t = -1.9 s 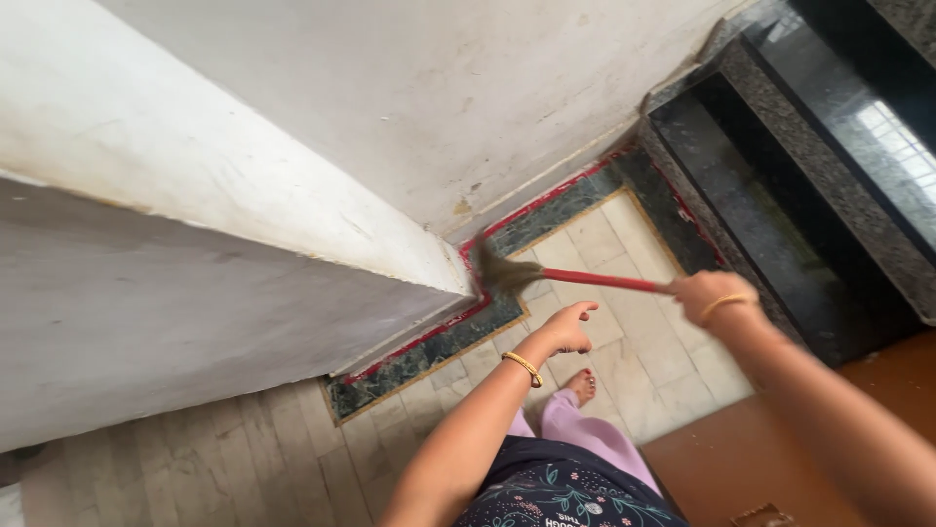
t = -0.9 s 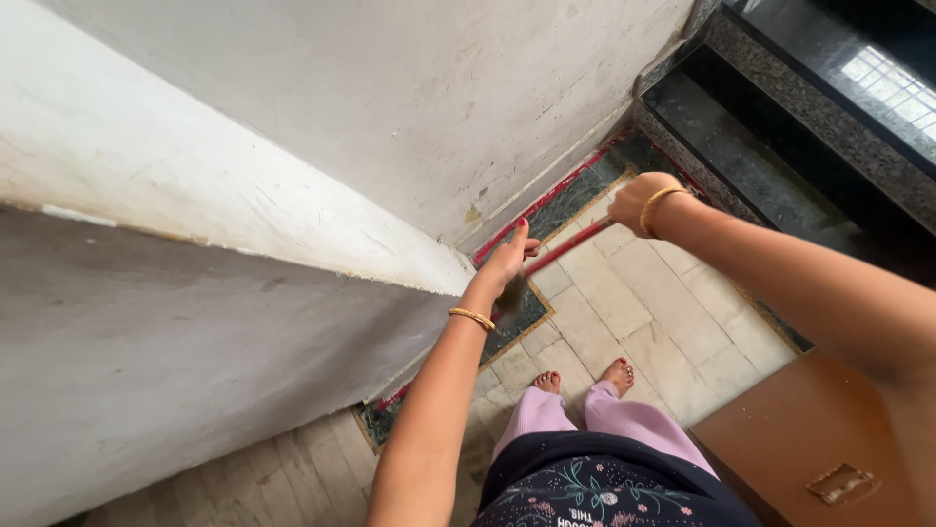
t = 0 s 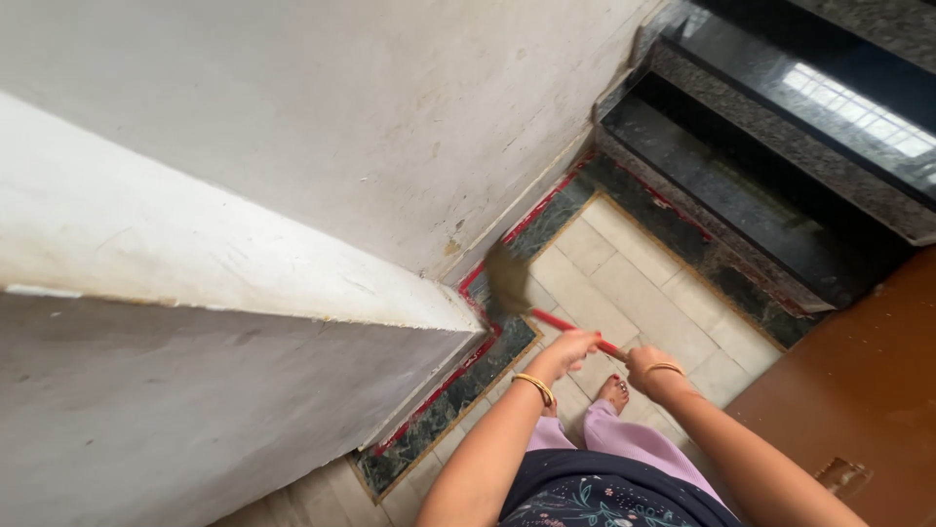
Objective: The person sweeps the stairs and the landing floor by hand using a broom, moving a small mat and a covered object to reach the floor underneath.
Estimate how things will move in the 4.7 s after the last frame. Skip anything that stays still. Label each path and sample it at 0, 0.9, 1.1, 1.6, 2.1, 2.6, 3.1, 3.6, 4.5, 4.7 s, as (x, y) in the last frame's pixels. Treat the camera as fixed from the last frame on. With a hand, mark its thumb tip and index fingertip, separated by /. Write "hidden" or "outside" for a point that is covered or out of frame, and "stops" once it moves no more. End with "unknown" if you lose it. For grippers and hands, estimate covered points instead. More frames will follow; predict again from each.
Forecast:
grass broom with red handle: (553, 321) (595, 307) (644, 263) (637, 295) (588, 251) (525, 335) (606, 388) (702, 419) (659, 452) (727, 517)
left hand: (602, 336)/(602, 341) (657, 345)/(659, 370) (699, 339)/(710, 350) (705, 360)/(709, 363) (645, 306)/(649, 308) (590, 342)/(591, 340) (738, 443)/(759, 450) outside/(698, 519) outside outside
right hand: (635, 370)/(636, 365) (692, 372)/(691, 366) (706, 377)/(709, 377) (701, 382)/(699, 387) (633, 308)/(633, 328) (592, 351)/(607, 357) (766, 474)/(774, 478) (714, 517)/(705, 519) outside outside

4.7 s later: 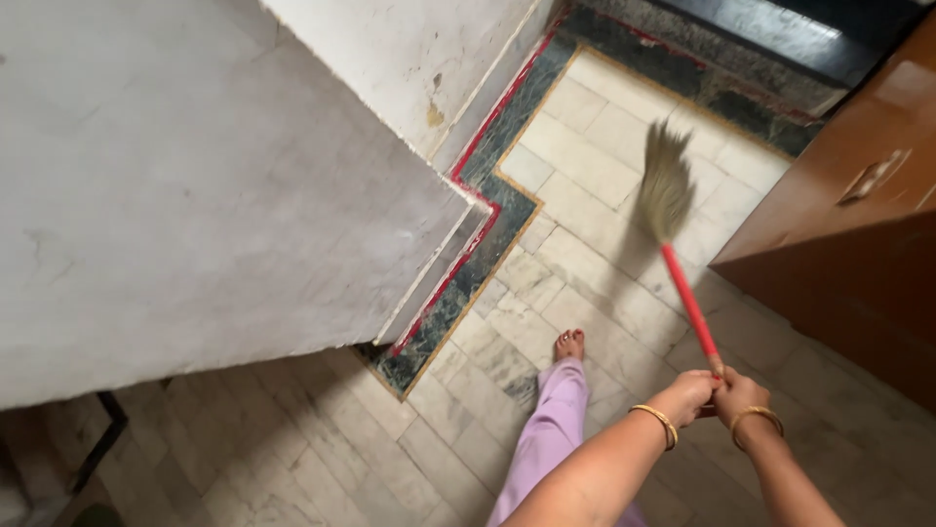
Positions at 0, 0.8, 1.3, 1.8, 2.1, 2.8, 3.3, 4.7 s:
grass broom with red handle: (679, 278) (575, 395) (618, 440) outside (613, 433) (561, 504) outside (539, 352)
left hand: (723, 372)/(729, 375) (683, 446)/(692, 450) (672, 509)/(692, 514) outside (701, 520)/outside outside outside (551, 406)/(557, 415)
right hand: (712, 378)/(711, 363) (698, 503)/(684, 479) outside outside outside outside outside (547, 429)/(537, 434)

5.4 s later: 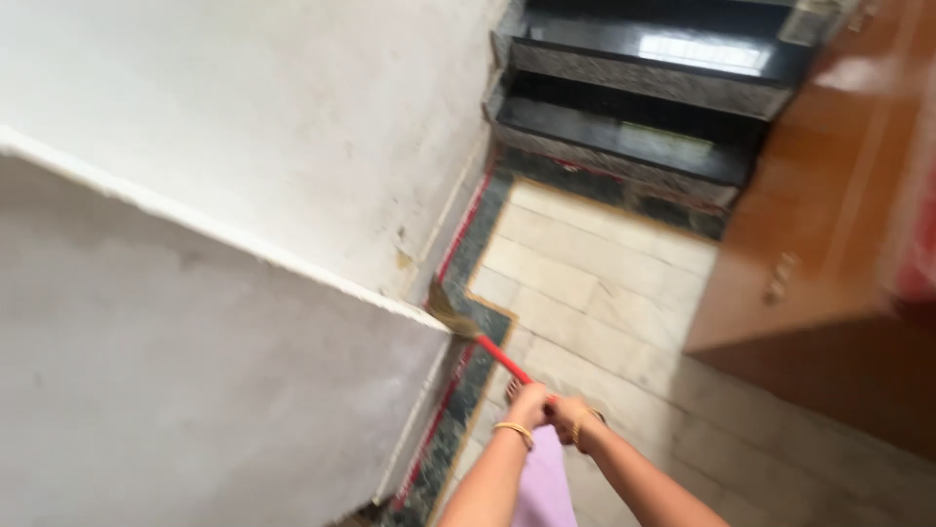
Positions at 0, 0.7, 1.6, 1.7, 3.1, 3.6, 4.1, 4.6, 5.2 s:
grass broom with red handle: (493, 350) (549, 240) (612, 190) (607, 172) (584, 253) (544, 281) (533, 239) (545, 354) (540, 260)
left hand: (540, 373)/(540, 372) (553, 310)/(551, 317) (566, 233)/(569, 228) (557, 230)/(560, 220) (518, 248)/(530, 246) (495, 287)/(496, 286) (506, 303)/(499, 307) (500, 360)/(488, 355) (495, 302)/(490, 307)
right hand: (546, 400)/(547, 418) (545, 333)/(535, 336) (539, 223)/(524, 224) (536, 215)/(524, 216) (508, 218)/(496, 208) (471, 270)/(463, 268) (478, 310)/(468, 312) (469, 312)/(467, 320) (469, 297)/(466, 301)

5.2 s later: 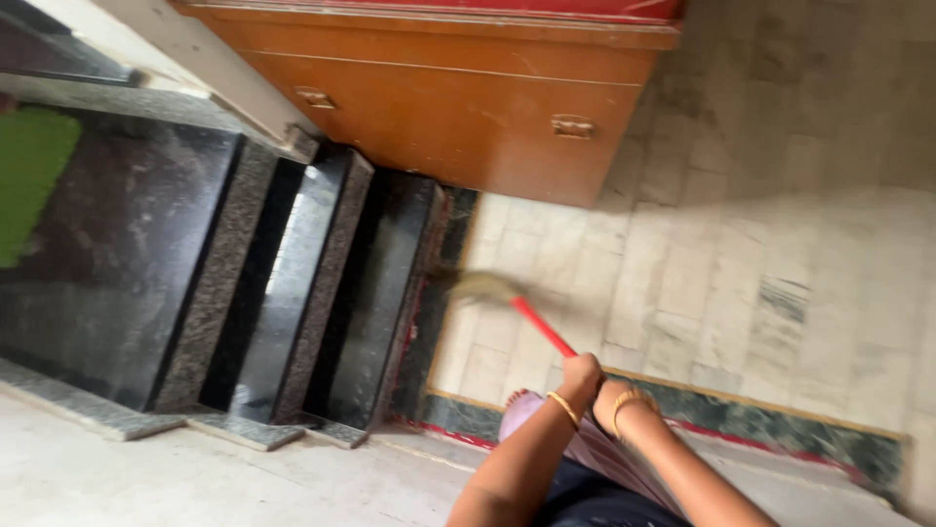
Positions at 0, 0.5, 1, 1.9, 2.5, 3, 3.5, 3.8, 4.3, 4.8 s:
grass broom with red handle: (532, 318) (481, 285) (525, 258) (504, 210) (515, 204) (479, 197) (469, 188) (487, 259) (491, 215) (498, 189)
left hand: (590, 359)/(595, 362) (541, 353)/(532, 345) (550, 336)/(542, 320) (529, 231)/(530, 227) (544, 226)/(549, 216) (507, 211)/(500, 202) (483, 203)/(473, 193) (478, 215)/(473, 215) (481, 213)/(478, 210) (496, 212)/(494, 208)
right hand: (606, 395)/(608, 397) (542, 361)/(545, 368) (595, 361)/(607, 365) (543, 241)/(547, 238) (538, 249)/(543, 249) (495, 239)/(497, 237) (482, 219)/(486, 223) (487, 269)/(487, 267) (500, 240)/(501, 244) (505, 216)/(511, 221)

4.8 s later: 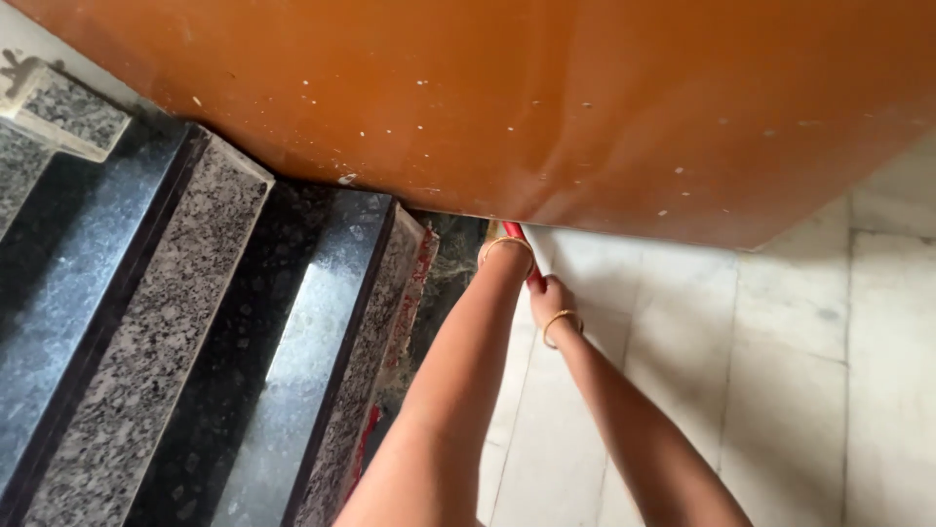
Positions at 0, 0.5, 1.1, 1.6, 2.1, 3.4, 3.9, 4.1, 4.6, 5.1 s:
grass broom with red handle: (516, 234) (542, 359) (791, 323) (758, 391) (734, 260) outside outside outside outside outside
left hand: (514, 275)/(509, 268) (568, 283)/(573, 265) (694, 345)/(690, 321) (637, 401)/(633, 368) (645, 409)/(668, 365) (732, 396)/(796, 375) (748, 407)/(795, 380) (760, 412)/(790, 389) (735, 394)/(771, 361) (774, 404)/(789, 354)
right hand: (531, 282)/(539, 291) (571, 415)/(571, 408) (847, 410)/(852, 432) (882, 481)/(893, 469) (761, 295)/(772, 302) outside outside outside outside outside

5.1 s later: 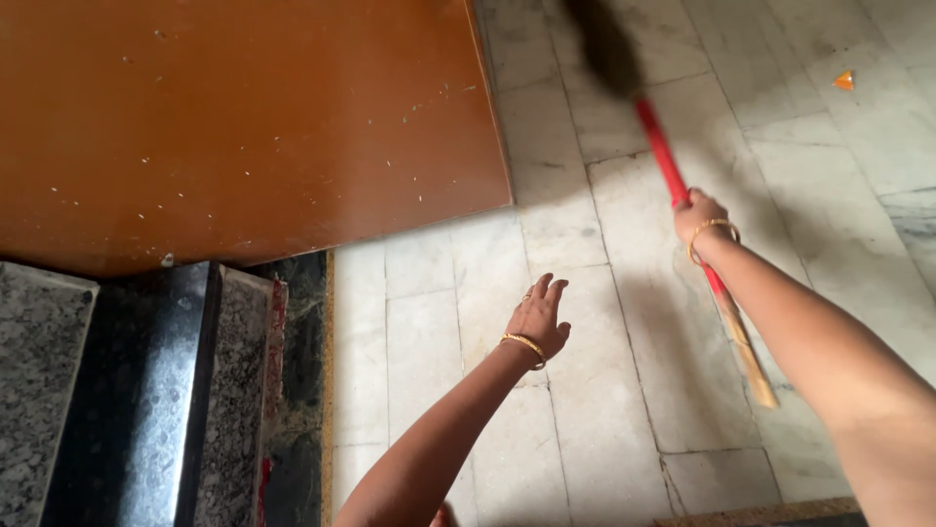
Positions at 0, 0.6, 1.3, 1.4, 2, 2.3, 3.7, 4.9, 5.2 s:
grass broom with red handle: (655, 135) (702, 173) (830, 258) (922, 254) outside outside outside (659, 123) (618, 94)
left hand: (565, 327)/(562, 282) (589, 347)/(589, 327) (623, 344)/(672, 310) (631, 343)/(686, 308) (743, 342)/(829, 265) (716, 341)/(793, 273) (725, 371)/(752, 262) (572, 300)/(550, 221) (549, 230)/(530, 245)
right hand: (680, 201)/(682, 202) (760, 254)/(761, 251) outside outside outside outside outside (717, 192)/(739, 202) (647, 205)/(658, 223)

